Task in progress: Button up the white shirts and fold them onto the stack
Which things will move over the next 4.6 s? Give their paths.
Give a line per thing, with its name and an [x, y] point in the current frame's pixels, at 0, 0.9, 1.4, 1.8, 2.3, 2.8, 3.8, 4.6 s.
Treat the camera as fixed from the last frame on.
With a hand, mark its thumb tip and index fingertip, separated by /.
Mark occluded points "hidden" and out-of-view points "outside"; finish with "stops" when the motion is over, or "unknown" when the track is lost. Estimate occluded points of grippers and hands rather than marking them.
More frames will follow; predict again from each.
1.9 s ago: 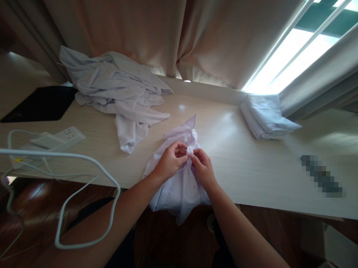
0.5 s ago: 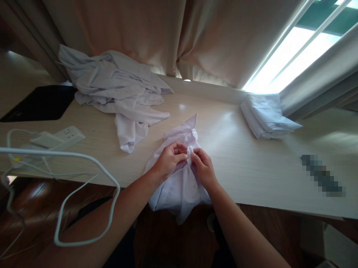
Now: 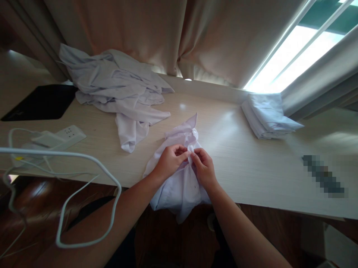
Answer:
left hand: [192, 153]/[189, 153] [192, 151]/[190, 154] [191, 150]/[190, 152] [190, 156]/[191, 153] [189, 153]/[189, 155] [188, 151]/[185, 152] [179, 173]/[173, 178] unknown
right hand: [193, 153]/[192, 156] [193, 153]/[191, 156] [194, 153]/[192, 156] [195, 152]/[193, 155] [196, 152]/[196, 156] [197, 151]/[197, 156] [194, 167]/[199, 175] [195, 156]/[192, 162]

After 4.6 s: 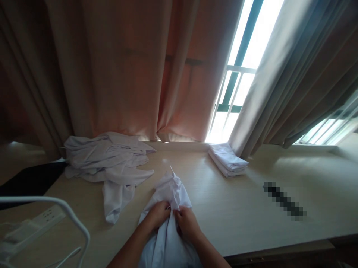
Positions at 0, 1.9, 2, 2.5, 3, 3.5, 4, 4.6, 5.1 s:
white button-up shirt: [169, 227] [168, 201] [168, 202] [167, 218] [169, 208] [169, 222] [172, 219] [172, 221] [170, 222]
right hand: [176, 210]/[175, 217] [175, 162]/[177, 168] [174, 164]/[176, 171] [182, 198]/[179, 201] [178, 195]/[177, 192] [182, 201]/[181, 202] [181, 203]/[181, 204] [181, 205]/[181, 203] [179, 206]/[179, 204]

